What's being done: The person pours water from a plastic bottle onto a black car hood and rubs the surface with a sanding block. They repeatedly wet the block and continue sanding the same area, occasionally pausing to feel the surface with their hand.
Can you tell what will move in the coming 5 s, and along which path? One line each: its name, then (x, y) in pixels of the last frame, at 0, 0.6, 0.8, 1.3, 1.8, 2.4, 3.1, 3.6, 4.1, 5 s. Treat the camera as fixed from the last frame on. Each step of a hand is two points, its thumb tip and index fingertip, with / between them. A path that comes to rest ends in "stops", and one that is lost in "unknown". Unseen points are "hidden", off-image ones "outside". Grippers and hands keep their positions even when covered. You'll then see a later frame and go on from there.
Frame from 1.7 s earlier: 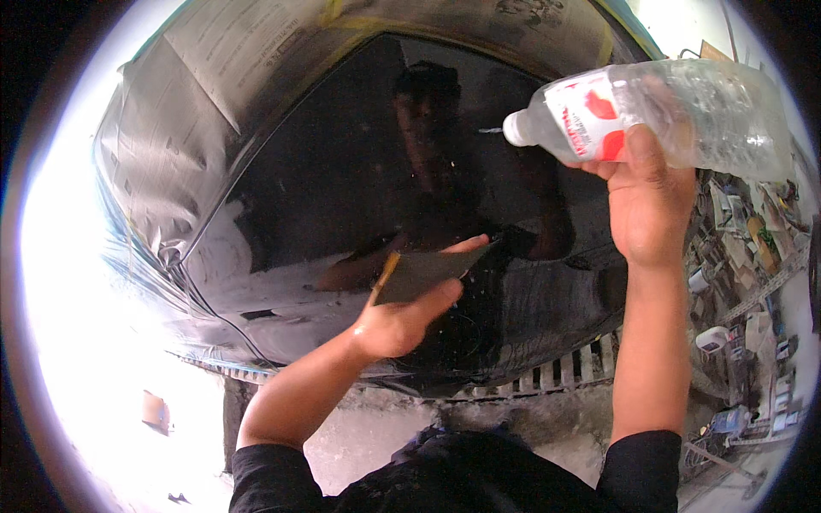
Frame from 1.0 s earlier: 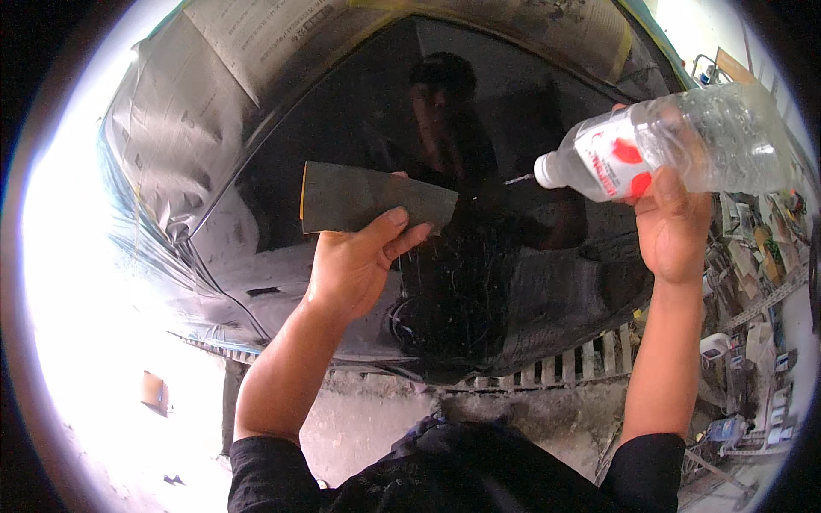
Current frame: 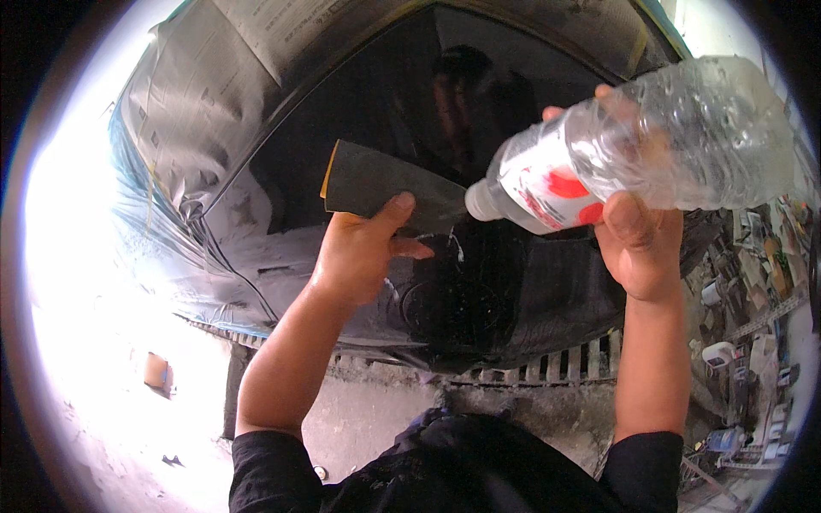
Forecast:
clear plastic water bottle: (635, 147) (705, 148) (714, 164) (686, 117) (718, 143) (723, 192) (745, 265) (748, 240) (747, 209) (722, 142)
gray and yellow sandpaper sheet: (391, 187) (347, 192) (312, 195) (315, 181) (384, 124) (464, 137) (568, 166) (458, 183) (493, 213) (558, 180)
left hand: (407, 193)/(413, 183) (369, 188)/(381, 175) (329, 187)/(341, 180) (334, 176)/(348, 163) (363, 110)/(400, 100) (466, 125)/(493, 105) (568, 156)/(587, 149) (473, 182)/(523, 150) (472, 215)/(513, 176) (521, 188)/(558, 137)
right hand: (625, 195)/(605, 92) (697, 173)/(694, 112) (708, 181)/(705, 124) (684, 123)/(674, 76) (733, 158)/(698, 105) (717, 226)/(710, 144) (731, 305)/(744, 206) (740, 263)/(747, 201) (745, 232)/(741, 163) (711, 146)/(717, 106)

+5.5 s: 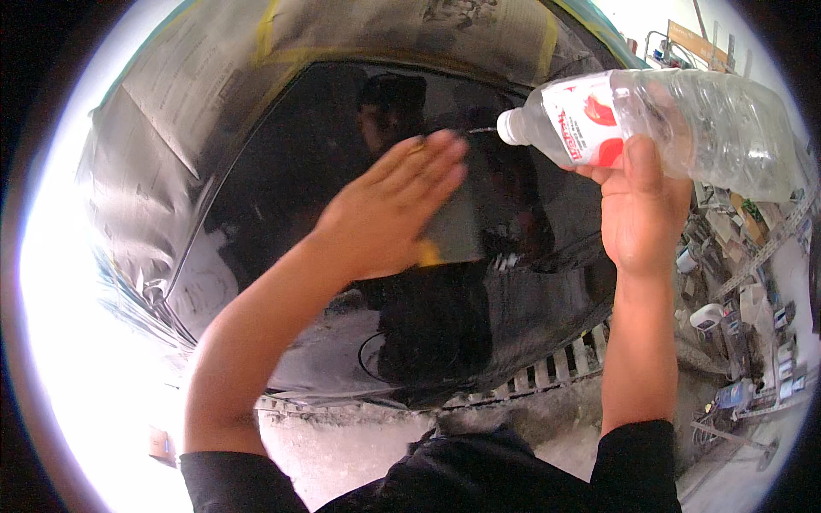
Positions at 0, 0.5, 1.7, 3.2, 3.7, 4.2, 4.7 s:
clear plastic water bottle: (650, 124) (683, 140) (682, 169) (634, 142) (640, 146) (649, 140) (651, 135)
gray and yellow sandpaper sheet: (446, 215) (440, 212) (506, 211) (407, 270) (383, 256) (393, 238) (426, 209)
left hand: (422, 229)/(451, 162) (424, 230)/(454, 156) (476, 231)/(509, 172) (400, 285)/(423, 223) (374, 271)/(399, 211) (386, 248)/(414, 186) (408, 227)/(435, 156)
right hand: (636, 131)/(637, 86) (679, 145)/(673, 102) (675, 186)/(664, 132) (603, 167)/(610, 98) (609, 166)/(623, 100) (626, 154)/(624, 93) (641, 145)/(631, 96)

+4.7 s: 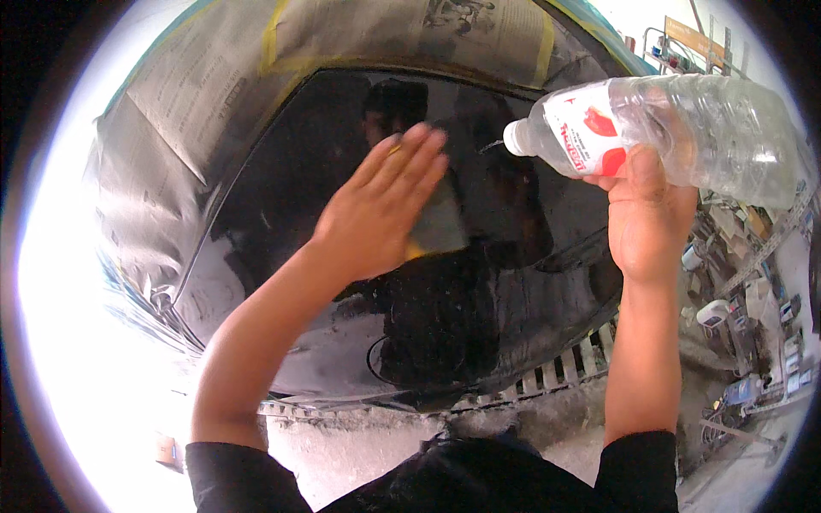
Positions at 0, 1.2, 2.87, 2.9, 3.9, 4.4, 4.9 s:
clear plastic water bottle: (654, 131) (691, 170) (669, 167) (669, 169) (658, 161) (664, 156) (685, 159)
gray and yellow sandpaper sheet: (436, 209) (508, 242) (433, 275) (435, 275) (432, 249) (439, 228) (447, 210)
left hand: (418, 227)/(444, 156) (473, 259)/(515, 196) (427, 295)/(450, 231) (427, 292)/(451, 229) (418, 263)/(443, 195) (427, 241)/(452, 171) (446, 231)/(460, 159)
right hand: (645, 140)/(633, 93) (675, 191)/(671, 127) (649, 192)/(650, 122) (649, 192)/(649, 122) (633, 187)/(635, 115) (644, 181)/(645, 113) (674, 173)/(663, 118)

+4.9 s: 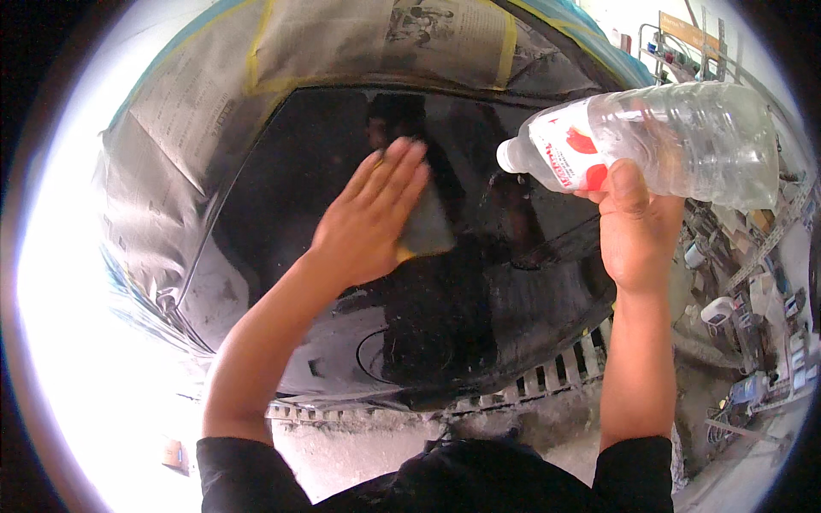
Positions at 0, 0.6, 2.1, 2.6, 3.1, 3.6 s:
clear plastic water bottle: (643, 144) (645, 153) (640, 144) (548, 54) (502, 62) (527, 60)
gray and yellow sandpaper sheet: (422, 214) (495, 194) (437, 223) (429, 211) (509, 206) (426, 204)
left hand: (423, 234)/(432, 165) (480, 225)/(490, 152) (453, 244)/(409, 187) (464, 207)/(393, 207) (514, 209)/(445, 198) (446, 197)/(375, 208)
right hand: (623, 157)/(621, 105) (621, 177)/(621, 113) (635, 162)/(617, 104) (556, 73)/(513, 31) (514, 86)/(475, 48) (535, 77)/(495, 36)

